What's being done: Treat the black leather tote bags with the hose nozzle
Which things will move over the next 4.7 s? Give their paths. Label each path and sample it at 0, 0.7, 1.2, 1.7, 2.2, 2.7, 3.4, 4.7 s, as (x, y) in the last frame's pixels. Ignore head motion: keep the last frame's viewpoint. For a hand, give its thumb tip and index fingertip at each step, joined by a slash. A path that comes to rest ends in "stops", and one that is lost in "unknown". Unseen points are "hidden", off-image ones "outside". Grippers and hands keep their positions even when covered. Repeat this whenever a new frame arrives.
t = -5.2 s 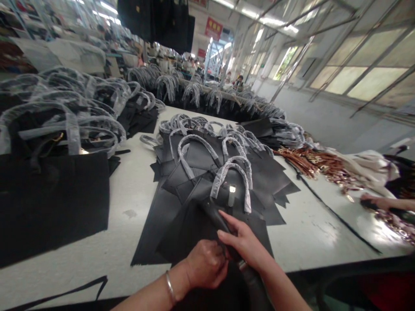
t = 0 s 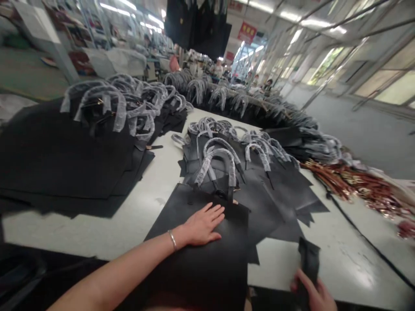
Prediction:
black hose nozzle: hidden (277, 274) (281, 252) (297, 266) (293, 255) (246, 256) (226, 236) (275, 245)
black leather tote bag with wrapped handle: (201, 251) (220, 294) (225, 291) (222, 288) (222, 287) (216, 289) (212, 276) (223, 274)
left hand: (221, 239)/(227, 219) (250, 293)/(248, 252) (248, 290)/(247, 253) (247, 285)/(246, 254) (243, 284)/(240, 267) (236, 286)/(230, 283) (234, 283)/(230, 281) (239, 244)/(240, 232)

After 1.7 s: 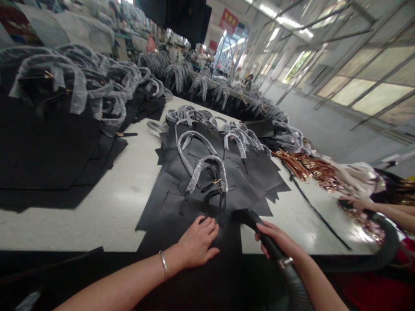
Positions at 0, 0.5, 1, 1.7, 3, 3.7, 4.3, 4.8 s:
black hose nozzle: (261, 231) (258, 222) (219, 228) (201, 213) (243, 216) (241, 228) (233, 223) (223, 227)
black leather tote bag with wrapped handle: (198, 259) (198, 258) (192, 261) (187, 251) (197, 248) (199, 248) (195, 247) (196, 246)
left hand: (220, 252)/(221, 228) (217, 252)/(215, 240) (211, 255)/(206, 254) (209, 253)/(205, 252) (215, 221)/(216, 211) (210, 200)/(206, 198) stops
right hand: (258, 226)/(256, 229) (251, 220)/(250, 210) (214, 228)/(211, 212) (191, 211)/(190, 201) (239, 217)/(243, 201) (236, 220)/(235, 211) (231, 222)/(228, 211) (220, 229)/(216, 213)

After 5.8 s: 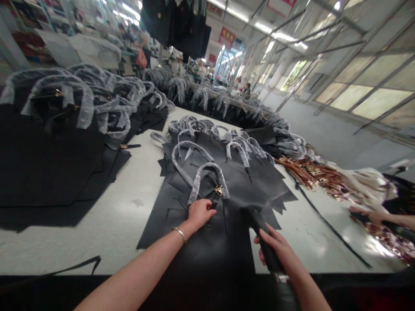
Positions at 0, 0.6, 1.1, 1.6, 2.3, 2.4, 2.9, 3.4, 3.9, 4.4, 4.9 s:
black hose nozzle: (261, 233) (246, 228) (254, 224) (250, 258) (232, 249) (231, 242) (207, 249) (194, 243) (194, 241) (194, 231) (201, 220)
black leather tote bag with wrapped handle: (207, 259) (207, 251) (212, 255) (203, 282) (197, 281) (198, 278) (191, 270) (191, 270) (191, 270) (184, 266) (187, 267)
left hand: (216, 209)/(210, 211) (223, 203)/(226, 204) (222, 214)/(229, 212) (210, 248)/(209, 244) (208, 252)/(212, 244) (195, 236)/(199, 231) (174, 211)/(179, 213) (176, 209)/(174, 210) (174, 192)/(169, 193) (177, 216)/(182, 213) (178, 222)/(179, 215)
right hand: (259, 228)/(257, 223) (249, 233)/(246, 214) (253, 228)/(253, 210) (253, 272)/(251, 244) (236, 267)/(234, 239) (233, 261)/(234, 234) (206, 268)/(209, 233) (194, 261)/(197, 230) (196, 258)/(197, 229) (195, 243)/(196, 217) (197, 225)/(201, 207)

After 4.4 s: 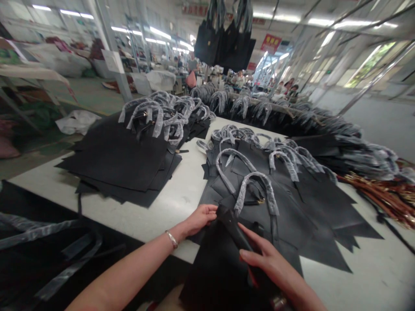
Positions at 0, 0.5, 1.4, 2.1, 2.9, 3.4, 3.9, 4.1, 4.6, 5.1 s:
black hose nozzle: (239, 238) (246, 229) (246, 234) (246, 235) (345, 262) outside outside outside outside outside
black leather tote bag with wrapped handle: (230, 268) (233, 270) (232, 269) (232, 269) (255, 274) (253, 269) (246, 268) (236, 267) (245, 264) (235, 247)
left hand: (221, 218)/(224, 217) (222, 224)/(221, 218) (221, 224)/(220, 214) (221, 227)/(224, 218) (231, 219)/(228, 217) (224, 206)/(219, 205) (214, 196)/(210, 199) (207, 194)/(205, 196) (211, 205)/(205, 192) (293, 302)/(300, 282)
right hand: (241, 249)/(239, 224) (243, 232)/(244, 215) (246, 233)/(244, 217) (243, 239)/(242, 220) (341, 262)/(334, 238) outside outside outside outside outside

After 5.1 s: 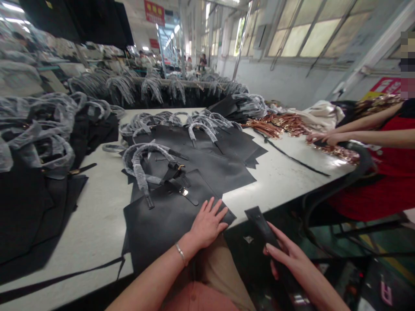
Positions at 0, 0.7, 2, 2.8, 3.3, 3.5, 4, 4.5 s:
black hose nozzle: (267, 235) (276, 240) (247, 218) (208, 206) (194, 206) (198, 198) (204, 205) (203, 212)
black leather tote bag with wrapped handle: (172, 225) (173, 219) (177, 223) (177, 224) (176, 228) (177, 232) (186, 233) (181, 238)
left hand: (226, 226)/(228, 210) (234, 216)/(232, 216) (221, 212)/(226, 211) (176, 189)/(178, 191) (178, 195)/(182, 191) (177, 196)/(180, 191) (181, 201)/(176, 192) (175, 206)/(179, 201)
right hand: (265, 240)/(266, 222) (276, 246)/(275, 228) (244, 219)/(244, 212) (206, 212)/(210, 198) (192, 209)/(194, 196) (195, 205)/(200, 191) (203, 209)/(208, 197) (204, 221)/(208, 204)

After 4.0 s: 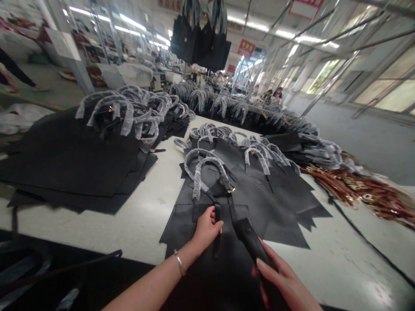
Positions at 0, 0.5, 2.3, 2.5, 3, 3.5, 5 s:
black hose nozzle: (253, 245) (250, 253) hidden (283, 280) (256, 256) (261, 231) (265, 237)
black leather tote bag with wrapped handle: (217, 259) (215, 264) (239, 275) (236, 278) (232, 275) stops
left hand: (223, 222)/(219, 209) (220, 225)/(223, 221) (216, 205)/(215, 204) (216, 226)/(219, 219) (222, 252)/(226, 245) (223, 253)/(226, 244) (225, 263)/(233, 245)
right hand: (256, 254)/(255, 236) (255, 269)/(253, 245) unknown

